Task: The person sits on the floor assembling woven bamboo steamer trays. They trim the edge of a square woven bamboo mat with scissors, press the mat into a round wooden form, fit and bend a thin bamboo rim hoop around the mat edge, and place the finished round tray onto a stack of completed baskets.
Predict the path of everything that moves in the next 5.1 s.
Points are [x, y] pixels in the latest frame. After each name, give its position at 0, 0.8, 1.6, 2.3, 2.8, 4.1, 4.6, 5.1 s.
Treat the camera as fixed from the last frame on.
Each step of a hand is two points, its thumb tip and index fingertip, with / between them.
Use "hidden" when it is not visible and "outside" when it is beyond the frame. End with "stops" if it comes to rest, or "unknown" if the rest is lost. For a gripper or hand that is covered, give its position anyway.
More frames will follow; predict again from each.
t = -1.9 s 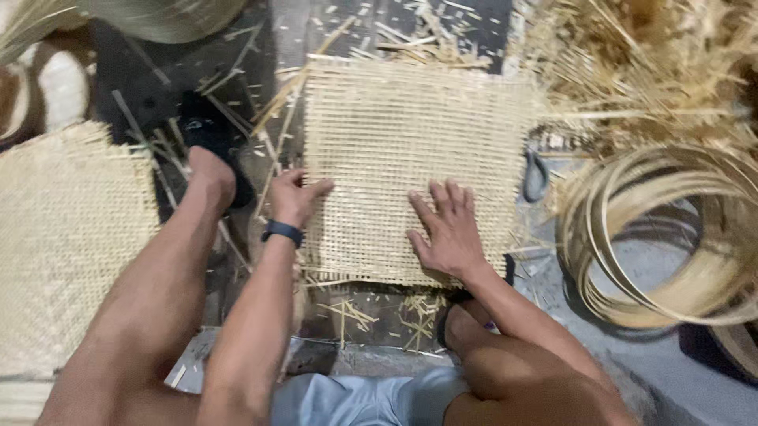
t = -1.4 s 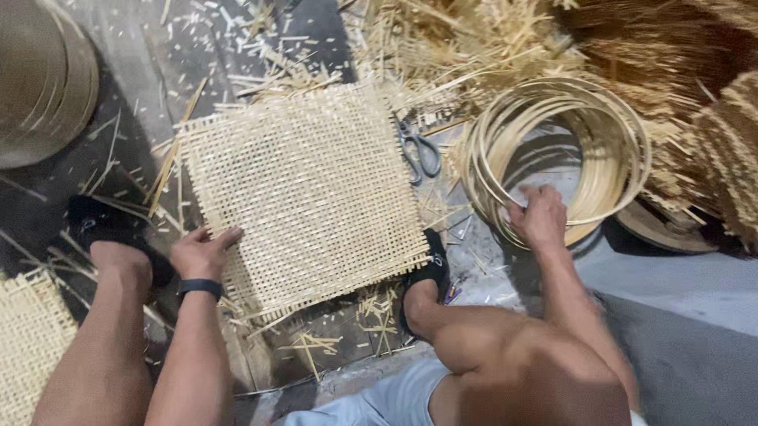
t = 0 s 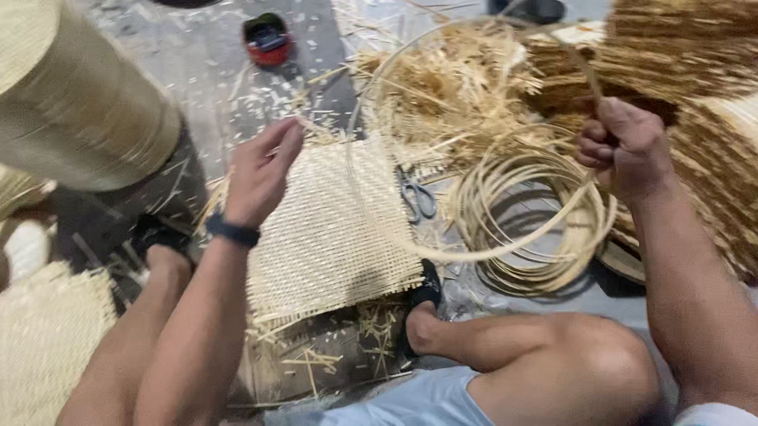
thin bamboo rim hoop: [474, 140] [329, 154] [315, 181] [309, 206] [316, 215] [314, 210] [321, 212] [328, 214]
left hand: [296, 135]/[298, 128] [208, 191]/[231, 216] [199, 185]/[214, 203] [247, 226]/[240, 226] [251, 237]/[244, 229] [258, 235]/[250, 229] unknown
right hand: [610, 101]/[583, 112] [429, 95]/[414, 114] [408, 140]/[400, 154] [371, 195]/[373, 184] [377, 205]/[380, 199] [352, 216]/[360, 189] [325, 293]/[329, 296] [333, 291]/[338, 299]

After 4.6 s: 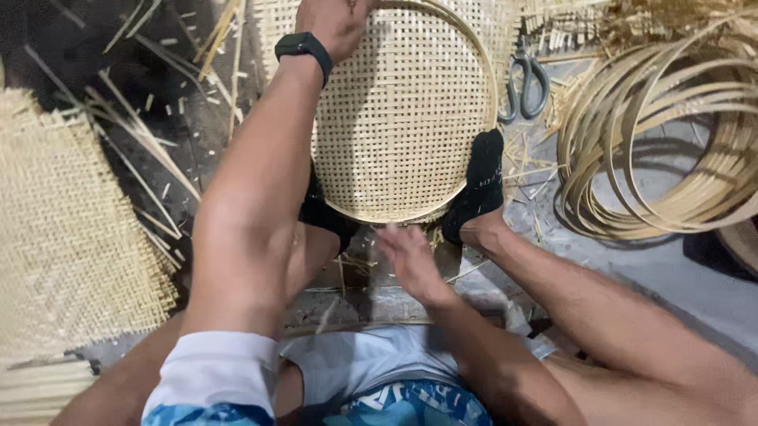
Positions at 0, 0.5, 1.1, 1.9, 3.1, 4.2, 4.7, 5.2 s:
woven bamboo mat: [400, 109] [400, 109] [404, 107] [398, 107] [394, 105] [394, 108] [396, 107] [417, 53]
thin bamboo rim hoop: [400, 116] [409, 119] [407, 108] [401, 101] [403, 96] [397, 114] [399, 108] [425, 45]
right hand: [384, 232]/[387, 235] [393, 230]/[395, 235] [371, 215]/[376, 167] [477, 23]/[476, 34] outside [421, 178]/[421, 148] [518, 77]/[506, 87] [623, 0]/[579, 2]

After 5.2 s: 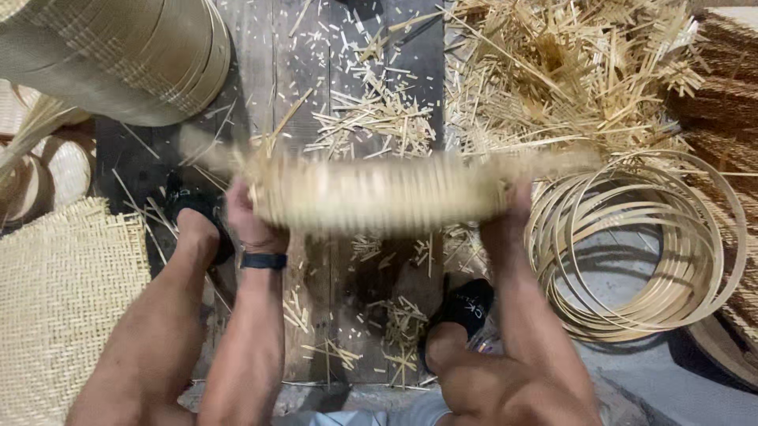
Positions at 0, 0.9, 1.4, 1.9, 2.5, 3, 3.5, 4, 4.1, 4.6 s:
woven bamboo mat: [379, 192] [369, 231] [376, 234] [368, 235] [368, 237] [366, 243] [364, 241] [364, 237] stops
thin bamboo rim hoop: [379, 189] [370, 224] [375, 231] [367, 230] [369, 231] stops
round wooden form: [379, 201] [370, 222] [375, 231] [367, 228] [369, 230] [369, 235] stops
metal scissors: [480, 197] [480, 197] [485, 187] [484, 232] [452, 210] [436, 203] [438, 200] [438, 201] [450, 210] [453, 213]
left hand: [243, 176]/[273, 165] [337, 234]/[320, 207] [398, 215]/[352, 193] [414, 240]/[384, 198] [415, 242]/[385, 195] [404, 265]/[394, 211] [391, 272]/[399, 223] [374, 265]/[403, 241] [374, 265]/[388, 232] [393, 191]/[334, 211]
right hand: [516, 164]/[493, 162] [391, 214]/[387, 178] [488, 191]/[488, 190] [472, 248]/[484, 241] [457, 216]/[473, 201] [450, 213]/[468, 196] [449, 211]/[467, 200] [454, 212]/[463, 207] [467, 221]/[472, 214] [467, 222]/[480, 211]

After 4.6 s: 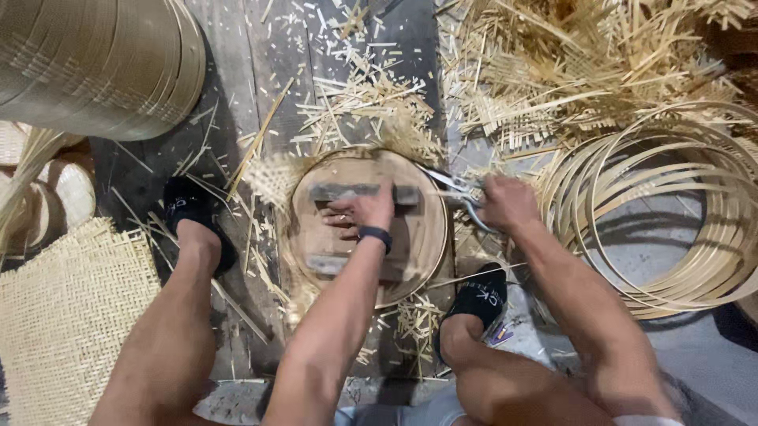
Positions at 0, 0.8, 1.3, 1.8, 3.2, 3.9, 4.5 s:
metal scissors: [462, 192] [447, 185] [455, 185] [460, 186] [463, 191] [439, 178] [465, 187]
left hand: [391, 176]/[333, 204] [413, 202]/[339, 199] [426, 225]/[355, 192] [429, 251]/[374, 193] [386, 266]/[411, 230] [379, 263]/[411, 245] [395, 183]/[333, 212]
right hand: [475, 202]/[489, 188] [456, 194]/[473, 176] [474, 195]/[478, 168] [474, 195]/[477, 175] [484, 187]/[494, 185] [456, 176]/[463, 164] [469, 186]/[471, 165]

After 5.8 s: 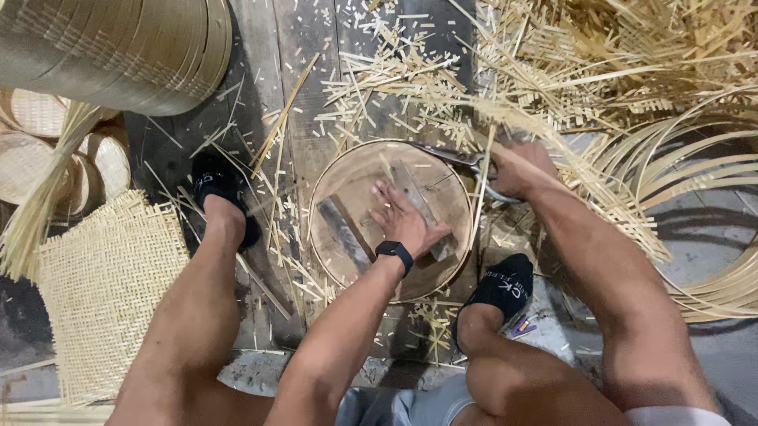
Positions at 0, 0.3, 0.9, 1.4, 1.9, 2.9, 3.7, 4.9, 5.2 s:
woven bamboo mat: [391, 220] [391, 223] [390, 225] [390, 225] [390, 225] [392, 225] [396, 216] [395, 182] [395, 160]
thin bamboo rim hoop: [391, 220] [391, 223] [390, 225] [390, 225] [390, 225] [392, 225] [396, 216] [395, 182] [402, 163]
round wooden form: [391, 220] [391, 223] [390, 225] [390, 225] [390, 225] [392, 225] [396, 216] [395, 181] [419, 175]
metal scissors: [476, 166] [465, 165] [613, 120] [663, 62] [542, 154] [524, 163] stops
ragged strip of woven bamboo: [580, 178] [580, 178] [604, 190] [639, 59] [618, 53] hidden hidden hidden hidden
left hand: [451, 225]/[384, 185] [452, 238]/[389, 186] [447, 242]/[393, 189] [448, 244]/[391, 190] [414, 181]/[392, 162] [354, 154]/[343, 160] [323, 221]/[323, 222] [341, 222]/[333, 223] [369, 230]/[341, 204]
right hand: [490, 180]/[496, 159] [479, 178]/[498, 161] [585, 146]/[578, 149] [635, 65]/[667, 71] [536, 179]/[542, 172] [468, 241]/[474, 240] [475, 231]/[478, 231] [459, 192]/[465, 174] [408, 187]/[420, 159]

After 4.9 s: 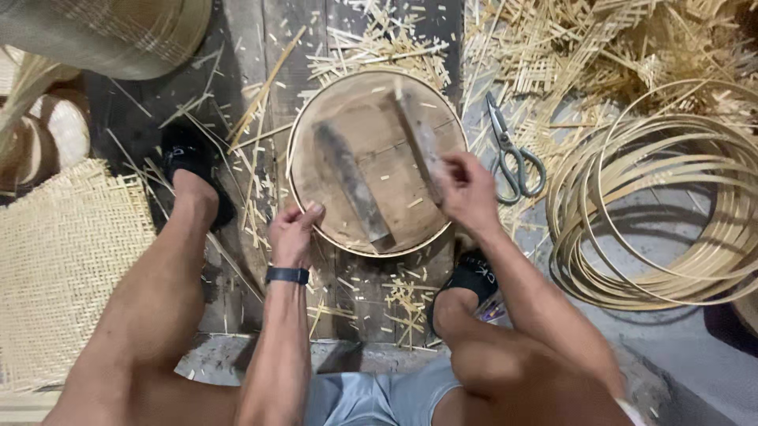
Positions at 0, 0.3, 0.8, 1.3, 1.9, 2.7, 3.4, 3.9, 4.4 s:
woven bamboo mat: [377, 161] [381, 131] [301, 111] [346, 142] [373, 145] outside outside outside hidden
thin bamboo rim hoop: [377, 161] [388, 134] [301, 111] [346, 142] [373, 145] outside outside outside hidden
round wooden form: [377, 161] [404, 149] [489, 221] [376, 158] stops
left hand: [319, 200]/[311, 201] [353, 198]/[325, 171] [189, 106]/[218, 120] [234, 102]/[249, 109] [443, 225]/[446, 192] outside outside [39, 49]/outside [155, 261]/[129, 261]
right hand: [439, 174]/[445, 157] [392, 162]/[404, 136] [520, 216]/[508, 195] [447, 216]/[439, 216] [459, 235]/[465, 245] [458, 225]/[460, 230] [451, 223]/[455, 224] stops

